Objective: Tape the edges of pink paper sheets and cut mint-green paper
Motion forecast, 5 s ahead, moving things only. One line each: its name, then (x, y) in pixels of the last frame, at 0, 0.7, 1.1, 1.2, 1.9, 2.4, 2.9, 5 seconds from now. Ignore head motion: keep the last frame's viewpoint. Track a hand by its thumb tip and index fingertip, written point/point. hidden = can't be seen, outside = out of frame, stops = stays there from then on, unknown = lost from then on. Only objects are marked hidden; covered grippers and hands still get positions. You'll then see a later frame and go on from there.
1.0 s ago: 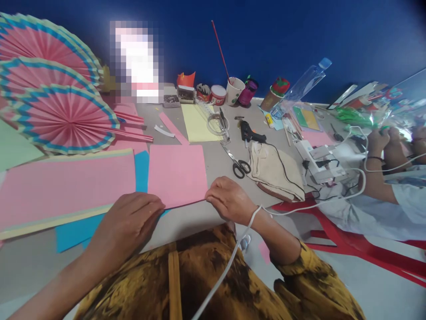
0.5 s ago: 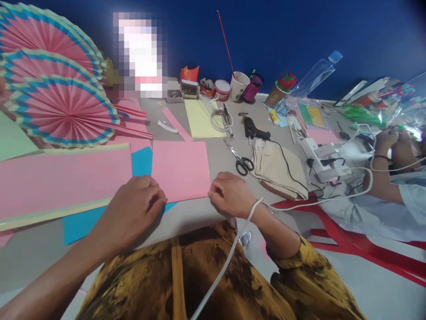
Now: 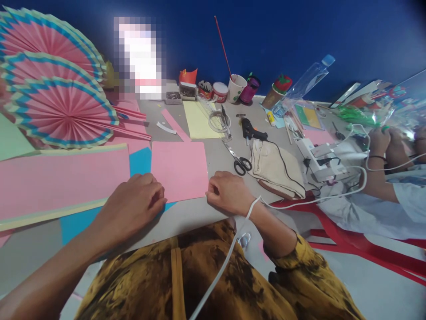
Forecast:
plain pink paper sheet: (179, 171) (182, 171) (182, 169) (180, 170) (179, 172) (181, 169) (180, 171) (194, 172)
pink sheet with pale yellow-green edge strips: (63, 186) (104, 181) (106, 181) (97, 182) (96, 182) (108, 178) (93, 180) (152, 139)
left hand: (163, 196)/(155, 205) (169, 213)/(183, 208) (190, 214)/(196, 202) (182, 215)/(189, 203) (160, 215)/(168, 210) (189, 208)/(200, 204) (178, 210)/(186, 206) (174, 171)/(183, 172)
right hand: (211, 192)/(213, 195) (210, 192)/(214, 192) (210, 192)/(214, 192) (210, 192)/(214, 192) (210, 192)/(215, 193) (208, 193)/(213, 192) (211, 193)/(214, 193) (191, 125)/(197, 140)

